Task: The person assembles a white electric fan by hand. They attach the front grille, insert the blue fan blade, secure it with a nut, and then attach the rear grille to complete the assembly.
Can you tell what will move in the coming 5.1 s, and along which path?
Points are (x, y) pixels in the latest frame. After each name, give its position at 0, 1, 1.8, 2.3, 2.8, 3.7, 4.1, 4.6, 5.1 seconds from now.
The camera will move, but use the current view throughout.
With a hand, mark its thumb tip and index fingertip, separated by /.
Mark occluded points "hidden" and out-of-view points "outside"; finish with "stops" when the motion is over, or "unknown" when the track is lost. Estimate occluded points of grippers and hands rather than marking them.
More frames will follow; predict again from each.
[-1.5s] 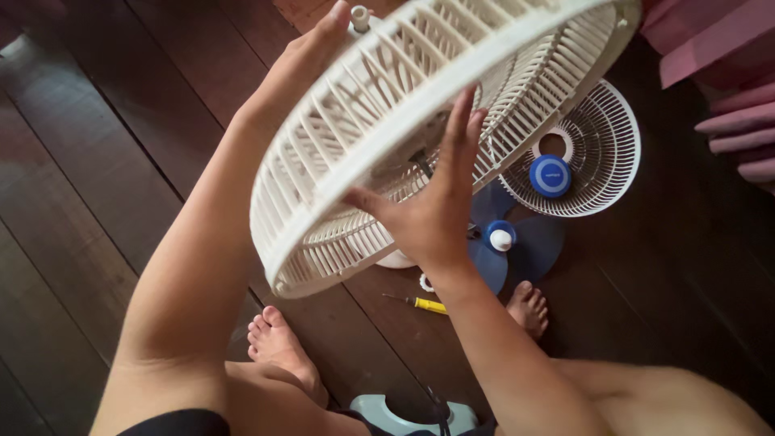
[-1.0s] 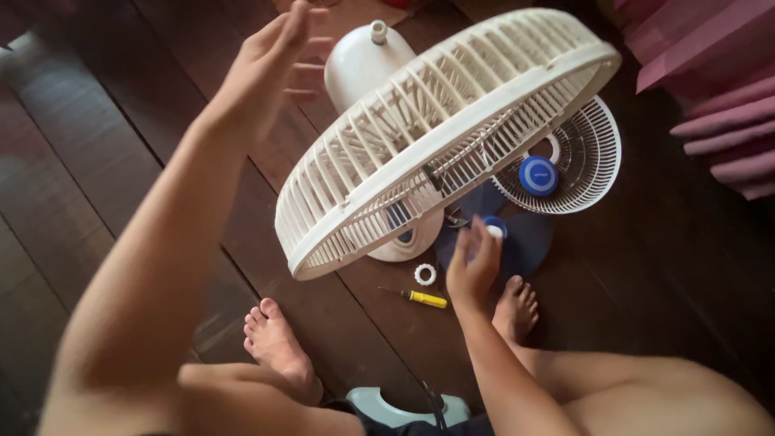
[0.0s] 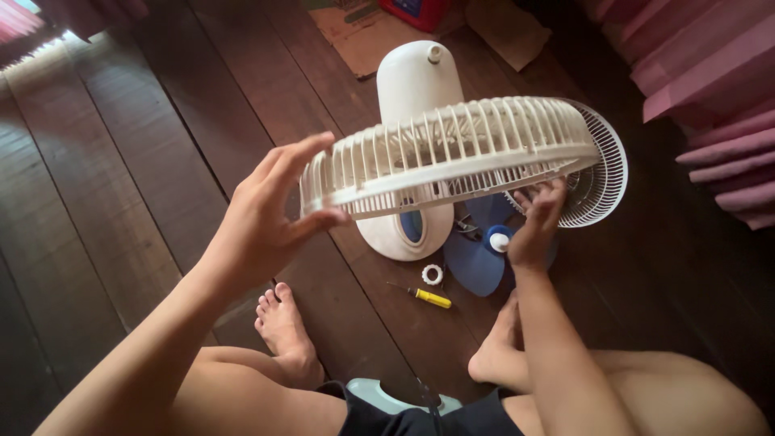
white rear fan grille: (446, 157) (436, 123) (440, 130) (435, 132) (438, 120) (451, 126) stops
white fan body with motor housing: (419, 87) (424, 85) (425, 68) (416, 85) (409, 90) (418, 100) (414, 101) stops
white plastic ring nut: (432, 275) (432, 275) (431, 271) (431, 269) (456, 199) (444, 143) (439, 139) (436, 144) (435, 146)
left hand: (347, 220)/(326, 136) (307, 115)/(311, 105) (314, 112)/(315, 101) (313, 108)/(310, 101) (314, 101)/(307, 99) (339, 127)/(322, 115) stops
right hand: (550, 202)/(556, 168) (451, 260)/(458, 245) (434, 282)/(437, 264) (419, 280)/(431, 256) (440, 211)/(470, 170) (421, 162)/(460, 134) (419, 142)/(452, 144) (409, 170)/(456, 142) (403, 178)/(451, 141)

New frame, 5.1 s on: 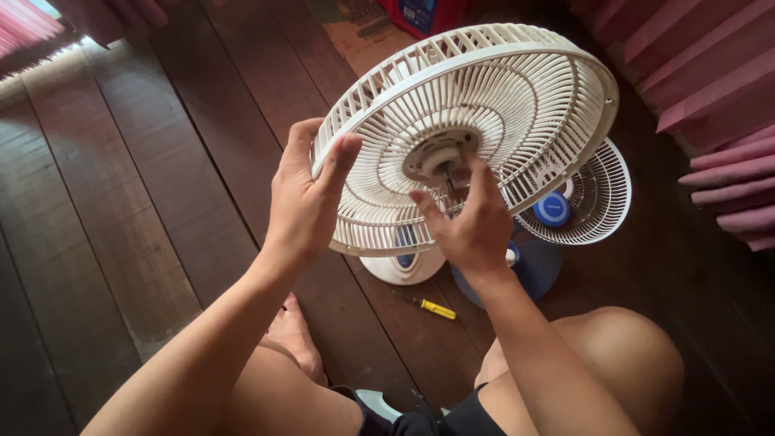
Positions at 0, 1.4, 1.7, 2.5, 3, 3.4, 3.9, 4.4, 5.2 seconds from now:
right hand: (411, 189)/(458, 157) (417, 169)/(442, 148) (429, 154)/(459, 150) (425, 156)/(461, 155) (422, 173)/(446, 146) (420, 174)/(441, 151) (436, 155)/(466, 149) (460, 151)/(452, 165) (424, 160)/(463, 150)

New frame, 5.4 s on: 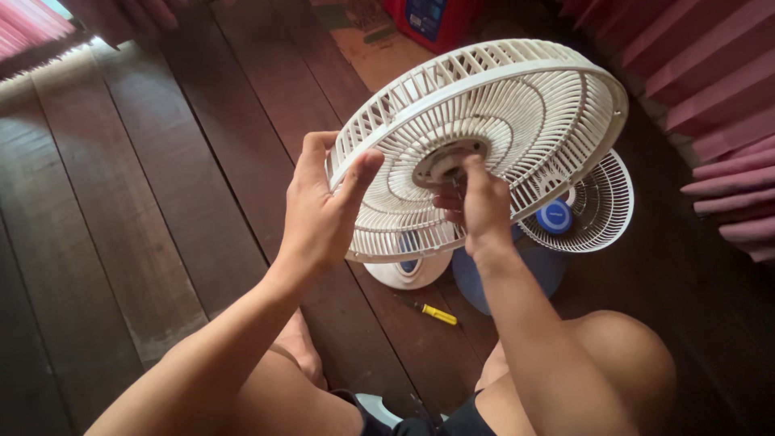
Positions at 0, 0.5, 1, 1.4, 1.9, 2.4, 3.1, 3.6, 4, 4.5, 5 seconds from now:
white rear fan grille: (469, 151) (467, 151) (469, 150) (469, 150) (471, 153) (471, 152) (470, 148) (470, 148) (467, 151) (464, 152) (463, 184)
white plastic ring nut: (451, 166) (450, 162) (453, 162) (449, 164) (451, 165) (451, 167) (450, 164) (448, 165) (447, 168) (450, 181) (448, 260)
left hand: (376, 150)/(351, 142) (374, 152)/(350, 145) (380, 154)/(353, 145) (376, 151)/(352, 141) (379, 152)/(354, 143) (376, 149)/(352, 143) (375, 138)/(353, 135) (373, 138)/(351, 136) (362, 132)/(344, 129) (360, 136)/(342, 127) (348, 196)/(362, 136)
right hand: (463, 157)/(447, 172) (433, 173)/(472, 158) (433, 170)/(464, 154) (427, 180)/(467, 157) (424, 180)/(463, 161) (426, 182)/(455, 163) (427, 181)/(453, 160) (430, 182)/(459, 153) (428, 187)/(456, 161) (435, 187)/(461, 174) (464, 248)/(451, 237)

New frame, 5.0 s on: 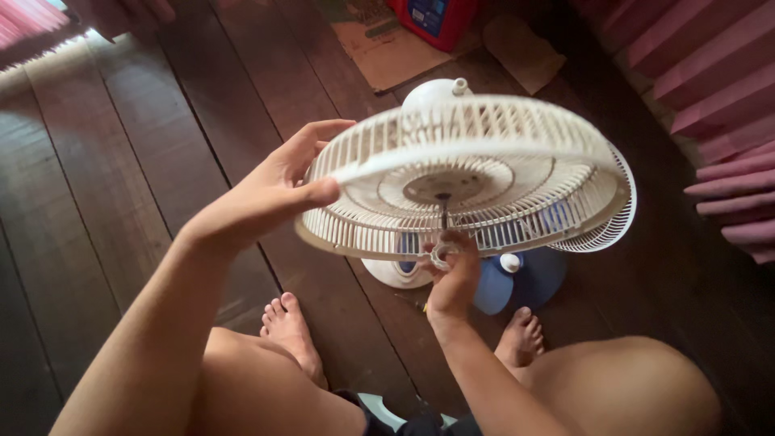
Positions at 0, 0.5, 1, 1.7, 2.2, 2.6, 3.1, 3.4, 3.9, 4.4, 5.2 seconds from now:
white rear fan grille: (460, 178) (470, 182) (462, 222) (506, 238) (521, 231) (529, 218) (524, 217) (510, 215) (502, 175) (507, 172) (503, 179)
white fan body with motor housing: (436, 111) (436, 106) (431, 121) (420, 149) (422, 151) (424, 143) (419, 141) (415, 141) (413, 146) (419, 142) (416, 151)
white plastic ring nut: (444, 254) (432, 218) hidden hidden hidden hidden hidden hidden hidden hidden hidden
left hand: (339, 191)/(354, 128) (413, 79)/(419, 57) (437, 114)/(408, 87) (424, 130)/(399, 103) (424, 134)/(394, 107) (424, 128)/(395, 101) (419, 117)/(388, 99) (416, 120)/(394, 98) (415, 124)/(392, 101) (421, 121)/(399, 97) (416, 133)/(400, 105)
right hand: (461, 242)/(448, 231) (399, 195)/(461, 179) (423, 199)/(472, 186) (486, 234)/(518, 238) (456, 269)/(485, 267) (454, 274)/(484, 270) (455, 276)/(483, 271) (459, 278)/(487, 274) (537, 240)/(565, 243) (495, 235)/(527, 229) (568, 78)/(575, 70)

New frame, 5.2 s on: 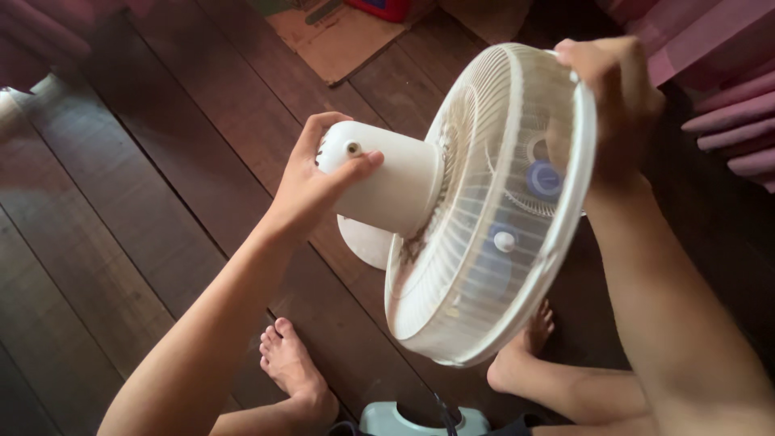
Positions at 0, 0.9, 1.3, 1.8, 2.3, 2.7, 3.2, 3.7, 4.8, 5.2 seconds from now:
white rear fan grille: (492, 203) (530, 185) (537, 181) (539, 183) (545, 186) (541, 192) (485, 204) (406, 201) (394, 139) (401, 164)
white fan body with motor housing: (380, 177) (383, 166) (383, 165) (381, 169) (387, 173) (382, 180) (369, 149) (352, 125) (347, 98) (347, 133)
left hand: (375, 160)/(352, 120) (375, 150)/(347, 115) (374, 148)/(343, 117) (368, 150)/(341, 123) (377, 157)/(345, 124) (372, 163)/(341, 129) (360, 107)/(364, 102) (353, 90)/(371, 113) (320, 109)/(333, 116) (327, 100)/(339, 104)

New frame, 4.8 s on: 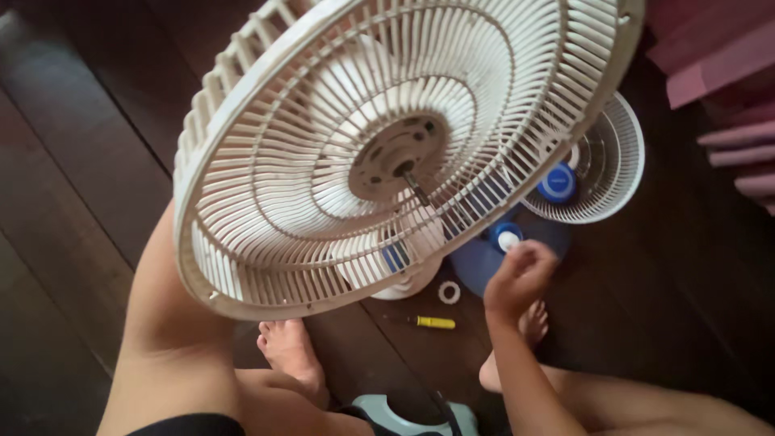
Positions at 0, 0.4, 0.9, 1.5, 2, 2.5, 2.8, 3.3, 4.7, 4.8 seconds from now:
white rear fan grille: (406, 143) (410, 169) (413, 155) (404, 158) (416, 172) (424, 181) stops
white fan body with motor housing: (361, 97) (357, 133) (356, 124) (339, 135) (336, 150) (338, 152) stops
white plastic ring nut: (449, 292) (443, 300) (454, 300) (444, 271) (382, 250) (377, 247) (392, 226) stops
left hand: (332, 107)/(344, 115) (340, 98)/(351, 103) (340, 99)/(353, 105) (331, 97)/(347, 104) (325, 66)/(356, 94) (332, 72)/(368, 101) (334, 71)/(369, 102) stops
right hand: (512, 245)/(522, 240) (433, 314)/(444, 297) (442, 300)/(460, 283) (421, 251)/(465, 219) (386, 240)/(418, 199) (387, 237)/(430, 192) (398, 211)/(424, 208) (382, 247)/(432, 197) (389, 222)/(422, 207) (388, 224)/(424, 201)

